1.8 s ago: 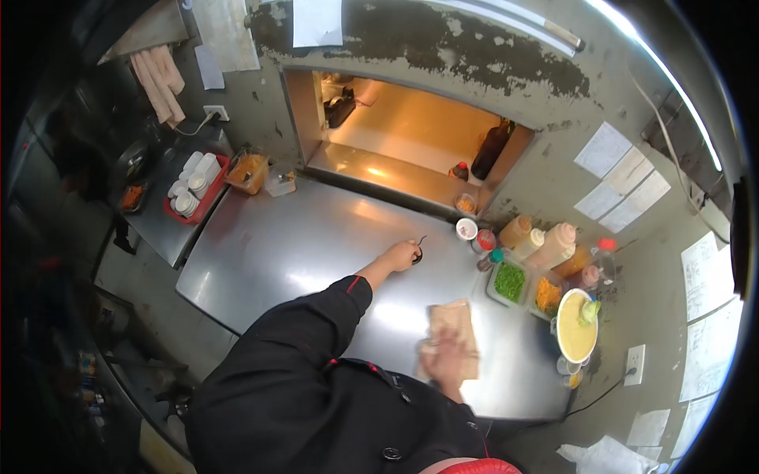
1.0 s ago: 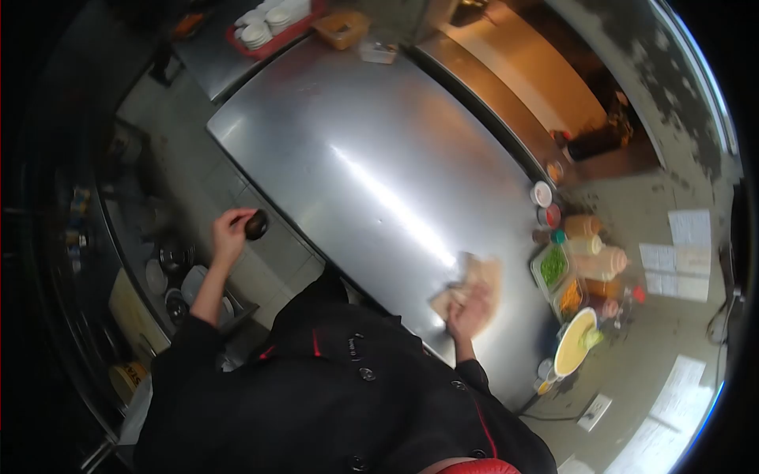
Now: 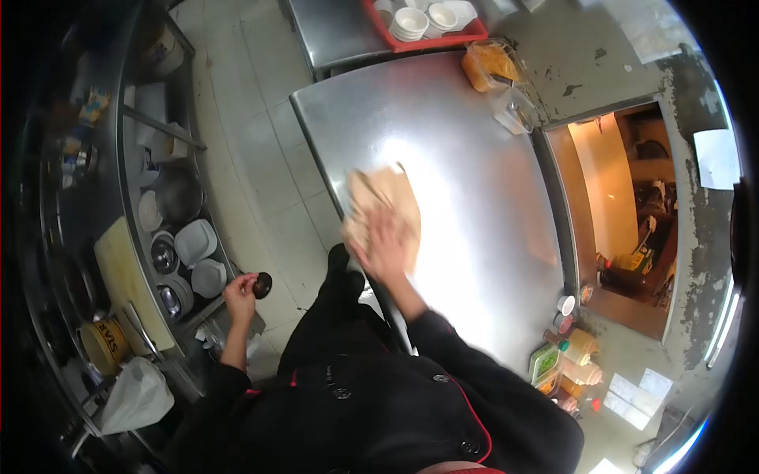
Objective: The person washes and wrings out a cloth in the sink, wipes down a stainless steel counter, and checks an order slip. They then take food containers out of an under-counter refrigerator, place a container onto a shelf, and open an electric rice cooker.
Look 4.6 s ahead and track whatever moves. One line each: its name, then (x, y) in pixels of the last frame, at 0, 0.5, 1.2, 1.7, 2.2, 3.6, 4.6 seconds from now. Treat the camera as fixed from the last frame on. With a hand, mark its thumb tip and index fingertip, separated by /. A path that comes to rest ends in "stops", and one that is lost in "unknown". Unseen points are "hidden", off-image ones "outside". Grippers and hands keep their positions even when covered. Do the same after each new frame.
beige wiping cloth: (383, 217) (476, 358) (387, 146) (526, 222) (534, 286) (551, 173) (575, 264)
black ticket spike with round base: (261, 284) (237, 289) (255, 170) (370, 115) (388, 125) stops
clear open container with metal scoop: (515, 111) (515, 111) (515, 111) (515, 111) (515, 111) (513, 112) (505, 127)
small cup with orange contents: (586, 293) (586, 293) (586, 293) (586, 293) (586, 293) (591, 279) (603, 243)
left hand: (250, 280)/(253, 277) (227, 283)/(231, 279) (249, 158)/(256, 156) (376, 103)/(385, 103) (388, 124)/(396, 122) (500, 109)/(495, 110) (492, 121)/(489, 126)
right hand: (354, 243)/(374, 209) (483, 335)/(483, 351) (361, 153)/(384, 127) (518, 194)/(539, 211) (535, 270)/(542, 277) (596, 278)/(598, 273) (591, 267)/(597, 270)

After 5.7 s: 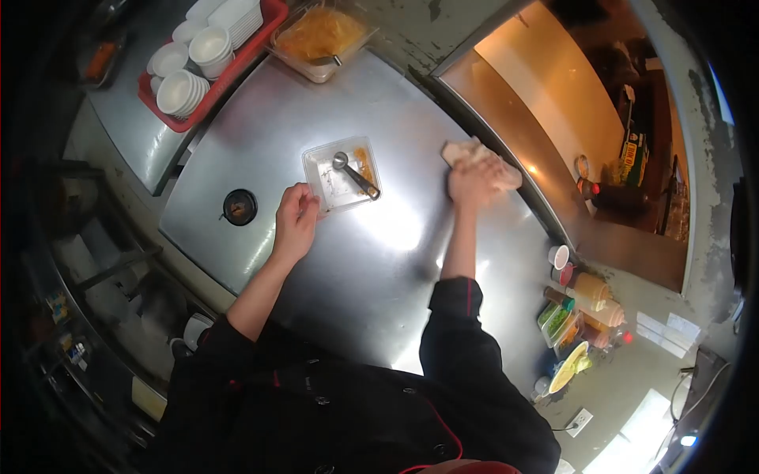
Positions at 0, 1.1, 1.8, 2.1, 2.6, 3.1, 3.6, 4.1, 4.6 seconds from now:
beige wiping cloth: (482, 166) (287, 182) (264, 273) (444, 344) (208, 229) (443, 386) (416, 272) (499, 403) hidden
black ticket spike with round base: (240, 207) (240, 207) (170, 291) (145, 296) (160, 287) (231, 298) (437, 352) (572, 216) (587, 213)
clear open container with metal scoop: (342, 174) (382, 76) stops
left hand: (316, 198)/(313, 199) (236, 242)/(201, 236) (150, 298)/(161, 300) (127, 299)/(137, 301) (125, 308)/(144, 300) (218, 312)/(225, 309) (463, 380)/(449, 372) (591, 237)/(585, 231) (529, 282)/(541, 274)
right hand: (466, 161)/(494, 154) (285, 207)/(269, 166) (250, 308)/(240, 280) (431, 322)/(451, 327) (197, 269)/(193, 242) (454, 384)/(459, 396) (400, 304)/(418, 286) (508, 401)/(514, 406) (519, 401)/(521, 411)

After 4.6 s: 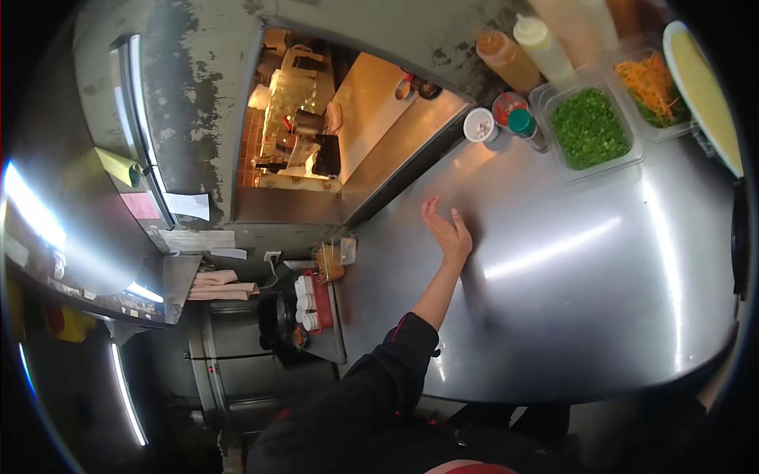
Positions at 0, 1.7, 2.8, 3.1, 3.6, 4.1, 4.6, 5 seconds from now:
beige wiping cloth: hidden hidden hidden hidden (662, 369) hidden (386, 340) (419, 367)
left hand: (456, 207)/(437, 195) (462, 206)/(448, 195) (456, 212)/(444, 199) (448, 212)/(434, 203) (448, 212)/(436, 203) (449, 285)/(435, 278) (358, 406)/(358, 403) (359, 390)/(362, 386)

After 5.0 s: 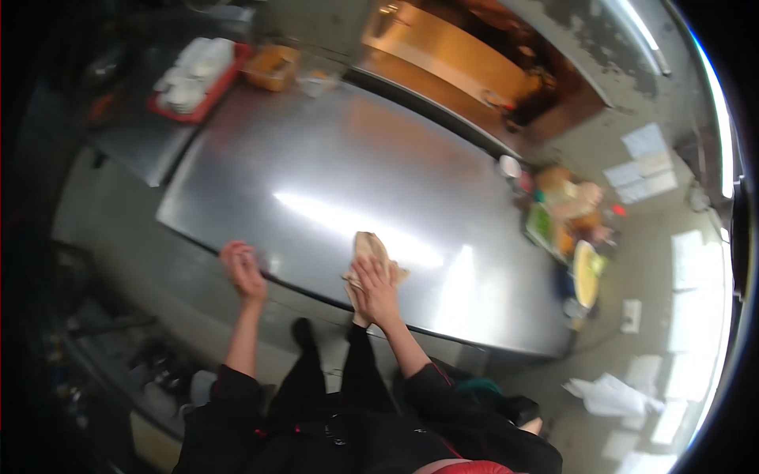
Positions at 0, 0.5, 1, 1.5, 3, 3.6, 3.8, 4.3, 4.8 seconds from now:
beige wiping cloth: (372, 263) (522, 318) (555, 307) (495, 300) (259, 210) (454, 315) (351, 286) (165, 209) (321, 250)
left hand: (247, 254)/(249, 250) (251, 233)/(243, 227) (254, 233)/(241, 226) (248, 239)/(240, 238) (225, 288)/(213, 293) (266, 375)/(251, 375) (250, 385)/(236, 385) (233, 414)/(222, 416) (233, 378)/(219, 375)
right hand: (356, 287)/(357, 263) (518, 307)/(532, 300) (547, 297)/(556, 298) (484, 302)/(496, 281) (249, 235)/(240, 206) (441, 337)/(439, 316) (335, 299)/(336, 276) (162, 232)/(151, 225) (314, 267)/(309, 240)

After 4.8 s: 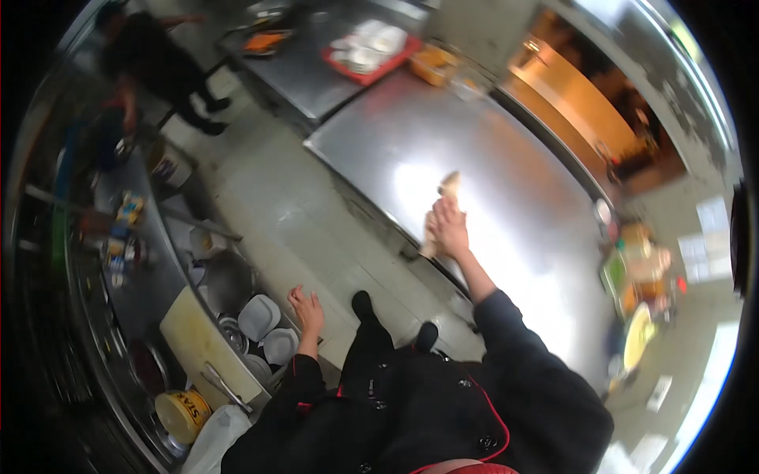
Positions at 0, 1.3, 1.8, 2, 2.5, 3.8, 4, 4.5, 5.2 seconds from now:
beige wiping cloth: (442, 213) (598, 326) (586, 401) (590, 399) (590, 399) (590, 399) (590, 399) (590, 399) hidden
steel refrigerator door: hidden hidden hidden (498, 329) (455, 306) (364, 270) (359, 256) (369, 230) (366, 221)
left hand: (311, 294)/(300, 286) (463, 314)/(458, 302) (355, 342)/(348, 340) (392, 337)/(389, 335) (395, 365)/(395, 360) (301, 271)/(294, 262) (298, 232)/(295, 223) (300, 192)/(302, 180) (300, 184)/(304, 175)
right hand: (431, 225)/(435, 203) (594, 326)/(604, 321) (597, 388)/(600, 385) (539, 367)/(538, 359) (488, 369)/(492, 365) (444, 319)/(439, 314) (443, 292)/(441, 287) (470, 271)/(472, 266) (504, 268)/(504, 265)

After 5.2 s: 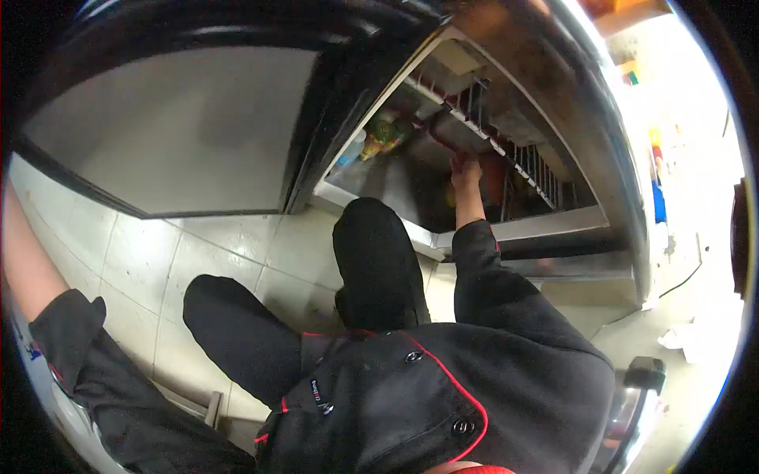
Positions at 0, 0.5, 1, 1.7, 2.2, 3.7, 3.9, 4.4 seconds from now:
steel refrigerator door: (178, 124) (192, 125) (190, 124) (186, 121) (210, 112) (234, 141) stops
clear lidded food container: hidden hidden hidden (529, 134) (509, 127) (504, 167) (488, 158) (482, 156)
right hand: (470, 150)/(468, 146) (470, 166)/(467, 163) (469, 174)/(467, 174) (408, 208)/(408, 198) (512, 157)/(530, 145) (516, 195)/(526, 195) (523, 201)/(539, 180) (535, 177)/(577, 167)

